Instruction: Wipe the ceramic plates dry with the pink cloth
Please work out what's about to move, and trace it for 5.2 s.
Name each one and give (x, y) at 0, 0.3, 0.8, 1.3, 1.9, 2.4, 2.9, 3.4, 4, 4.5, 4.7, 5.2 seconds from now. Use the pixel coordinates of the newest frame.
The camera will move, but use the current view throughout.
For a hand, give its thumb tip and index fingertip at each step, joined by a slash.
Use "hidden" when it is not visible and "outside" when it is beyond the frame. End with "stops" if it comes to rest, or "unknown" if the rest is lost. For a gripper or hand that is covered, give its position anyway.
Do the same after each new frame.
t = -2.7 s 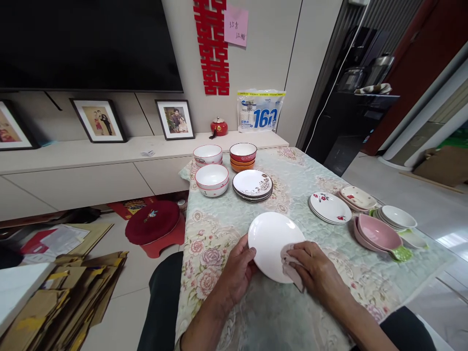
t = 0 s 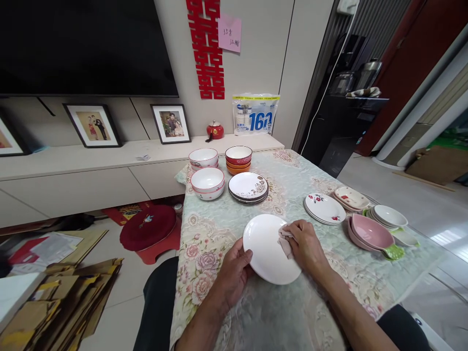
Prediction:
plain white ceramic plate: (273, 250) (273, 249) (266, 243) (270, 236) (287, 218) (263, 246) (265, 249) stops
pink cloth: (286, 242) (284, 228) (289, 231) (294, 233) (312, 221) (255, 293) (268, 225) (238, 244) (271, 223) (236, 249) (242, 264) (264, 235)
left hand: (257, 249)/(257, 235) (257, 250)/(257, 234) (248, 244)/(246, 231) (251, 243)/(245, 227) (252, 240)/(253, 234) (242, 238)/(249, 227) (255, 251)/(250, 226) (257, 255)/(253, 237) (255, 251)/(248, 228) (233, 234)/(248, 233) (231, 232)/(251, 229) (244, 239)/(247, 231)
right hand: (290, 235)/(283, 231) (285, 221)/(281, 215) (289, 222)/(286, 219) (290, 228)/(291, 217) (307, 224)/(311, 208) (266, 288)/(251, 276) (273, 213)/(270, 209) (237, 235)/(237, 232) (273, 215)/(271, 216) (238, 252)/(234, 253) (245, 273)/(240, 280) (264, 228)/(260, 222)

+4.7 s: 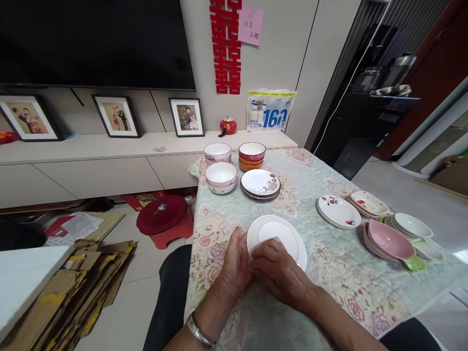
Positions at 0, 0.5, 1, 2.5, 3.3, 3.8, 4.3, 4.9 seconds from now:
pink cloth: (253, 257) (275, 232) (262, 258) (279, 237) (266, 243) (271, 258) (268, 235) (279, 269)
left hand: (243, 226)/(262, 225) (255, 234)/(258, 227) (254, 234)/(262, 231) (267, 247)/(263, 229) (254, 232)/(261, 228) (259, 235)/(262, 228) (259, 238)/(261, 226) (255, 235)/(256, 225)
right hand: (256, 267)/(251, 273) (275, 225)/(271, 219) (266, 250)/(257, 243) (283, 228)/(275, 219) (273, 236)/(263, 224) (278, 252)/(270, 234) (273, 227)/(265, 215) (289, 270)/(287, 247)

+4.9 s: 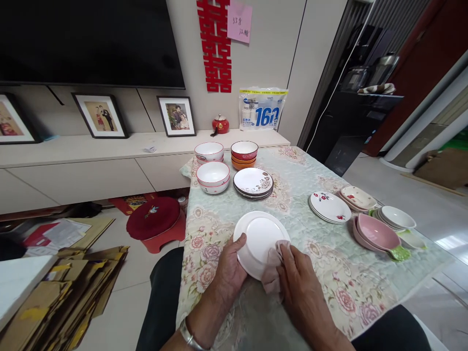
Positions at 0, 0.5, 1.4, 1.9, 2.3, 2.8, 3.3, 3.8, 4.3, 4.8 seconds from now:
pink cloth: (273, 267) (271, 241) (274, 243) (272, 246) (263, 252) (266, 237) (268, 245) (269, 255) (258, 239) (257, 268)
left hand: (248, 234)/(250, 224) (254, 249)/(251, 223) (258, 248)/(248, 220) (246, 230)/(251, 223) (246, 230)/(248, 221) (245, 230)/(250, 224) (247, 231)/(247, 221) (245, 230)/(248, 222) (247, 231)/(248, 221) (243, 231)/(249, 225)
right hand: (282, 267)/(279, 244) (275, 226)/(271, 218) (274, 229)/(269, 216) (267, 263)/(256, 243) (263, 237)/(261, 220) (255, 255)/(246, 236) (270, 229)/(267, 212) (268, 273)/(271, 245) (258, 227)/(257, 210) (257, 256)/(246, 232)

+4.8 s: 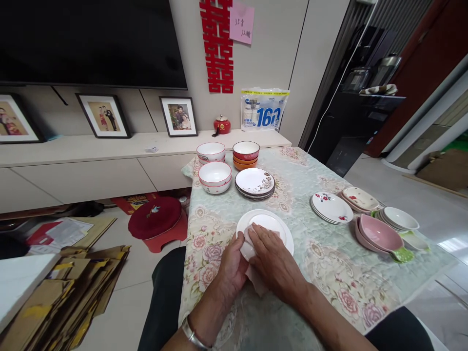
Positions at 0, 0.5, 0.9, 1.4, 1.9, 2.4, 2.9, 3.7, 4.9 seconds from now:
pink cloth: (259, 268) (272, 255) (251, 253) (252, 258) (273, 248) (256, 263) (263, 241) (289, 246) (274, 227)
left hand: (245, 231)/(251, 225) (247, 230)/(249, 221) (243, 229)/(252, 225) (236, 226)/(252, 222) (245, 230)/(253, 223) stops
right hand: (259, 256)/(248, 232) (270, 232)/(270, 214) (246, 233)/(244, 217) (247, 232)/(241, 221) (275, 231)/(274, 216) (261, 270)/(257, 240) (261, 222)/(259, 211) (286, 227)/(280, 230) (273, 215)/(272, 217)

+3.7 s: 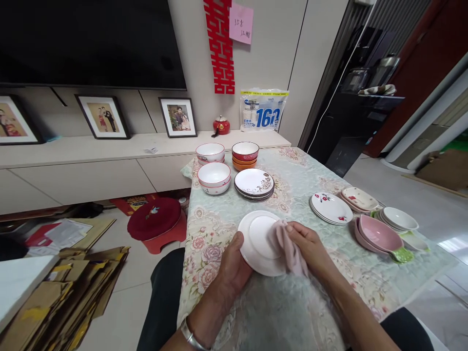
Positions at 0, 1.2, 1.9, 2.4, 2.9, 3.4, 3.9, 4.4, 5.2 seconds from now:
pink cloth: (290, 248) (274, 228) (246, 240) (249, 244) (273, 232) (274, 254) (263, 238) (253, 231) (261, 254)
right hand: (286, 228)/(281, 231) (273, 215)/(272, 218) (246, 236)/(240, 230) (253, 249)/(243, 235) (274, 222)/(271, 214) (278, 259)/(275, 237) (265, 232)/(261, 217) (252, 219)/(252, 218) (265, 248)/(257, 230)

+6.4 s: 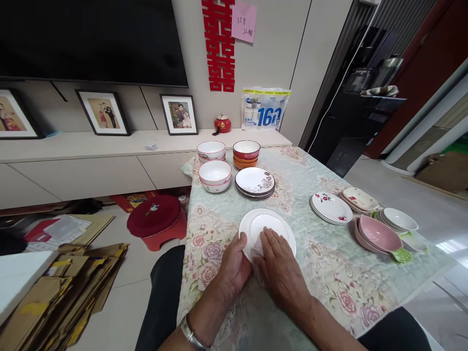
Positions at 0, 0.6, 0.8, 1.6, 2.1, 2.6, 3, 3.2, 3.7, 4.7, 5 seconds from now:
pink cloth: (259, 259) (266, 224) (276, 231) (252, 242) (278, 226) (257, 226) (246, 241) (259, 259) (278, 228) (261, 230) (281, 232)
left hand: (249, 232)/(252, 222) (248, 231)/(251, 220) (249, 231)/(250, 219) (247, 231)/(251, 222) (248, 231)/(250, 221) (249, 231)/(252, 222) (239, 226)/(257, 226) (245, 229)/(260, 225) (251, 231)/(252, 219) (246, 230)/(253, 222) (244, 230)/(250, 223)
right hand: (261, 256)/(258, 233) (268, 213)/(267, 204) (278, 224)/(278, 212) (253, 229)/(250, 213) (277, 213)/(275, 211) (253, 211)/(251, 213) (245, 245)/(241, 248) (266, 268)/(257, 271) (276, 215)/(271, 215) (263, 222)/(255, 214) (281, 224)/(276, 215)

